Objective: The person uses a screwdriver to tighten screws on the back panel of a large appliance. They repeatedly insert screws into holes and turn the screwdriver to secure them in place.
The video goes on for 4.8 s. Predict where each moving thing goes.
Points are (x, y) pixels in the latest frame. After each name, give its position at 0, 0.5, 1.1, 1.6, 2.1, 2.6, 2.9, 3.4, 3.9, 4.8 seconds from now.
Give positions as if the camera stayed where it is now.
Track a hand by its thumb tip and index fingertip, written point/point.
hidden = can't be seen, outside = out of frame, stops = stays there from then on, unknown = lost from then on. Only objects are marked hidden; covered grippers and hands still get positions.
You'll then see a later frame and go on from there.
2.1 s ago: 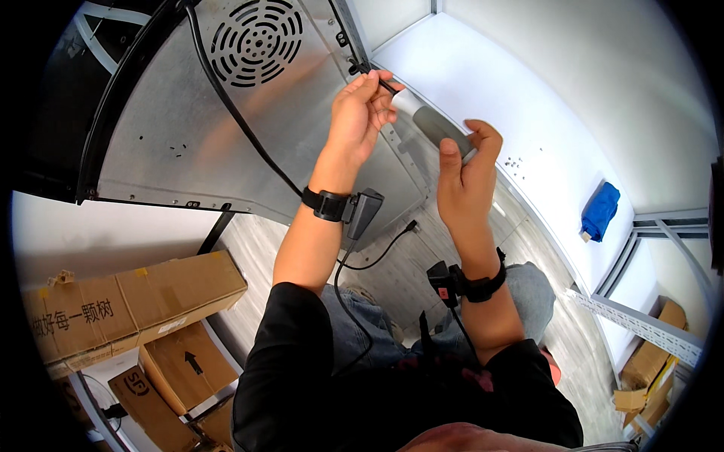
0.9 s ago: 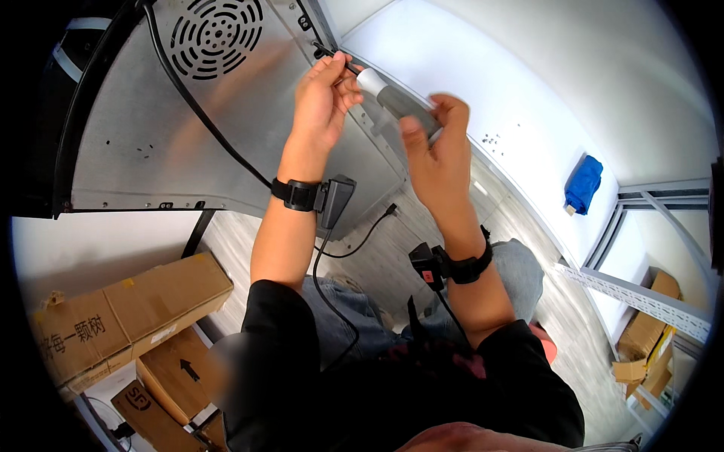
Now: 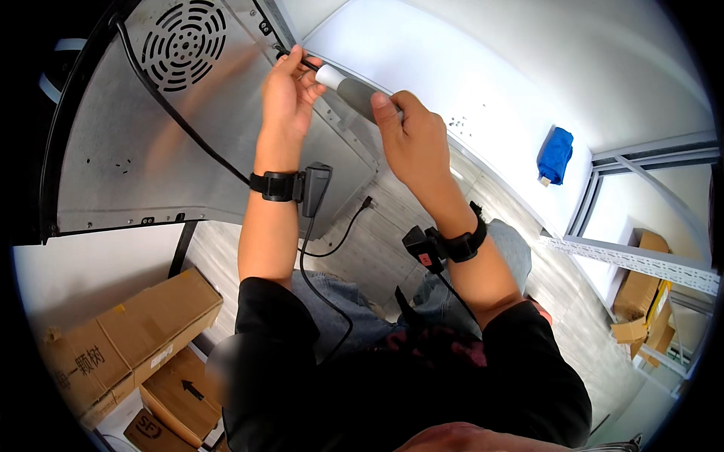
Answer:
gray and white screwdriver: (344, 87) (354, 85) (480, 124) (510, 149) (507, 147) (459, 146) (441, 151) (429, 144) (369, 87) (363, 114)
small metal screw: hidden hidden hidden hidden (457, 128) (409, 123) (370, 121) (359, 115) (293, 76) (307, 81)
left hand: (296, 49)/(306, 53) (295, 49)/(306, 54) (433, 101)/(435, 104) (456, 136)/(453, 129) (457, 128)/(453, 130) (384, 110)/(392, 113) (362, 120)/(370, 123) (353, 113)/(359, 116) (291, 75)/(298, 77) (302, 80)/(313, 79)
right hand: (364, 116)/(392, 105) (383, 98)/(393, 108) (496, 139)/(497, 132) (519, 164)/(518, 163) (516, 164)/(515, 161) (474, 161)/(476, 152) (459, 167)/(461, 153) (449, 162)/(451, 146) (407, 109)/(403, 88) (381, 141)/(395, 126)

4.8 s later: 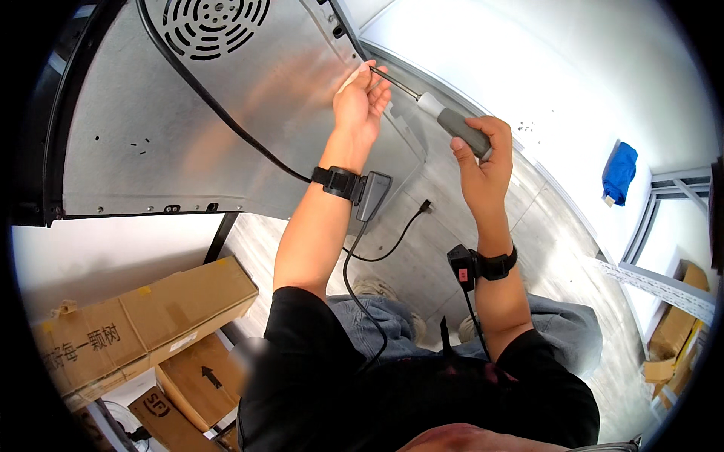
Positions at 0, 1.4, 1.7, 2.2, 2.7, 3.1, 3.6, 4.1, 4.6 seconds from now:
gray and white screwdriver: (433, 107) (422, 87) stops
small metal screw: (369, 67) (357, 55) stops
left hand: (363, 66)/(375, 65) (358, 62)/(367, 60) (359, 62)/(366, 59) (363, 59)/(378, 62) (369, 58)/(389, 64) (377, 61)/(391, 74) (386, 63)/(394, 77) (388, 65)/(398, 78) (383, 62)/(394, 72)
right hand: (454, 140)/(470, 124) (451, 117)/(471, 99) (452, 114)/(476, 95) (457, 108)/(480, 95) (453, 109)/(478, 94) (449, 113)/(477, 94) (451, 112)/(477, 94) (446, 117)/(475, 93) (453, 113)/(485, 87)

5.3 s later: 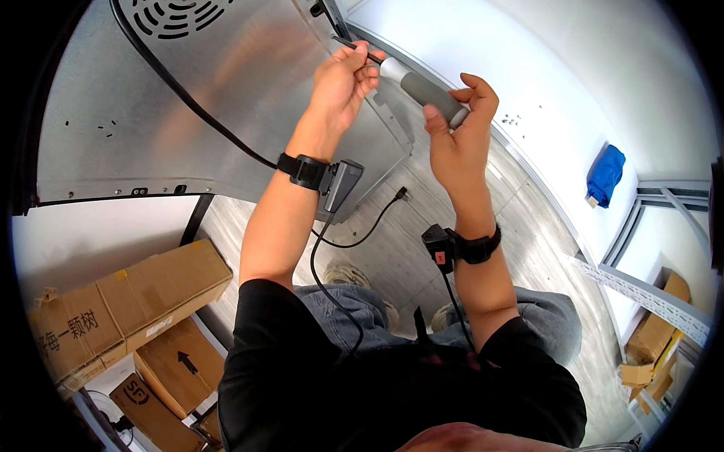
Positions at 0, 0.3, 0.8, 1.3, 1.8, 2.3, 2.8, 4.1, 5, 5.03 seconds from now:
gray and white screwdriver: (399, 73) (400, 73) (396, 79) (478, 69) (594, 128) (588, 169) (522, 154) (453, 153) (411, 108) (411, 108)
small metal screw: hidden hidden hidden hidden hidden (496, 120) (443, 126) (386, 145) (356, 82) (356, 81)
left hand: (360, 45)/(370, 48) (357, 44)/(367, 50) (355, 45)/(362, 58) (380, 52)/(391, 58) (496, 130)/(493, 120) (495, 123)/(490, 119) (436, 128)/(441, 125) (380, 142)/(388, 142) (352, 84)/(361, 83) (353, 83)/(362, 82)
right hand: (433, 99)/(463, 79) (431, 101)/(467, 80) (425, 100)/(439, 95) (527, 73)/(525, 71) (626, 145)/(618, 144) (608, 193)/(604, 190) (553, 167)/(551, 163) (484, 168)/(489, 151) (438, 127)/(443, 118) (438, 127)/(442, 119)

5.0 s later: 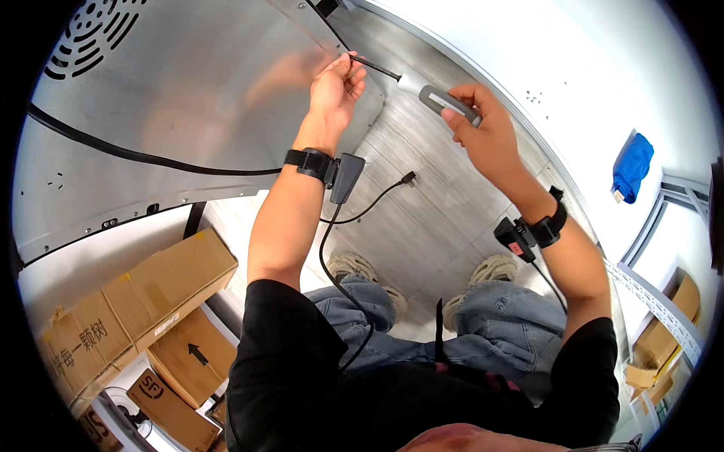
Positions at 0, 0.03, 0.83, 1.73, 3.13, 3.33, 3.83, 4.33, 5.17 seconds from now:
right hand: (447, 110)/(452, 98) (446, 110)/(452, 99) (436, 113)/(440, 103) (440, 108)/(459, 96) (444, 107)/(460, 97) (435, 110)/(450, 104) (435, 112)/(452, 102) (439, 111)/(454, 103) (424, 126)/(444, 115)

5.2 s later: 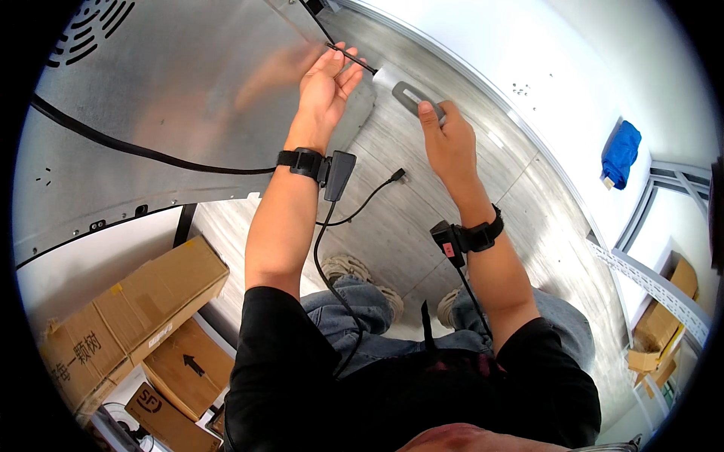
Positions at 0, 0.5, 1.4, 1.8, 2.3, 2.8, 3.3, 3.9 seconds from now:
gray and white screwdriver: (389, 81) (387, 87) (390, 84) (387, 82) (385, 85) (461, 81) (578, 153) (535, 126)
left hand: (336, 51)/(345, 47) (344, 54)/(350, 50) (347, 51)/(353, 53) (348, 47)/(348, 57) (347, 47)/(347, 59) (394, 63)/(399, 80) (509, 97)/(506, 86) (487, 76)/(486, 81)
right hand: (413, 120)/(433, 108) (416, 108)/(424, 105) (422, 98)/(427, 107) (417, 100)/(420, 98) (415, 105)/(416, 107) (493, 100)/(485, 105) (582, 180)/(576, 180) (554, 156)/(552, 147)

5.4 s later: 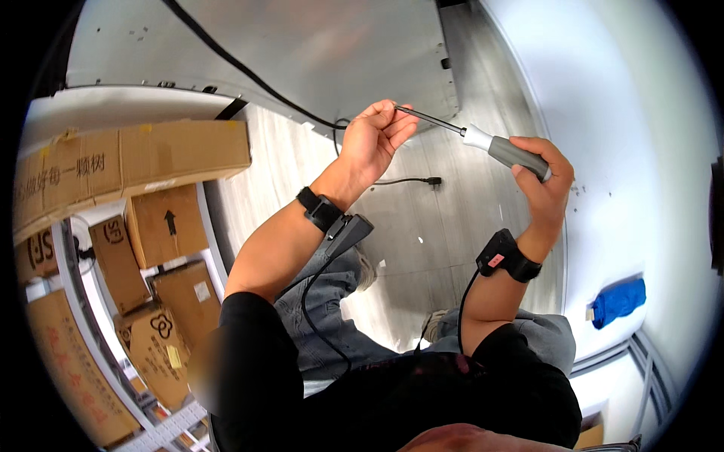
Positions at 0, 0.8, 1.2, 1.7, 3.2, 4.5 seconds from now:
gray and white screwdriver: (480, 139) (351, 163) (332, 166) (327, 158) stops
small metal screw: (394, 106) (311, 124) (307, 104) (309, 98) (298, 104) (297, 105)
left hand: (388, 104)/(398, 106) (307, 125)/(316, 123) (303, 108)/(313, 103) stops
right hand: (519, 167)/(517, 142) (362, 194)/(368, 172) (330, 200)/(345, 182) (323, 195)/(338, 178) (324, 180)/(336, 175) (324, 170)/(326, 179)

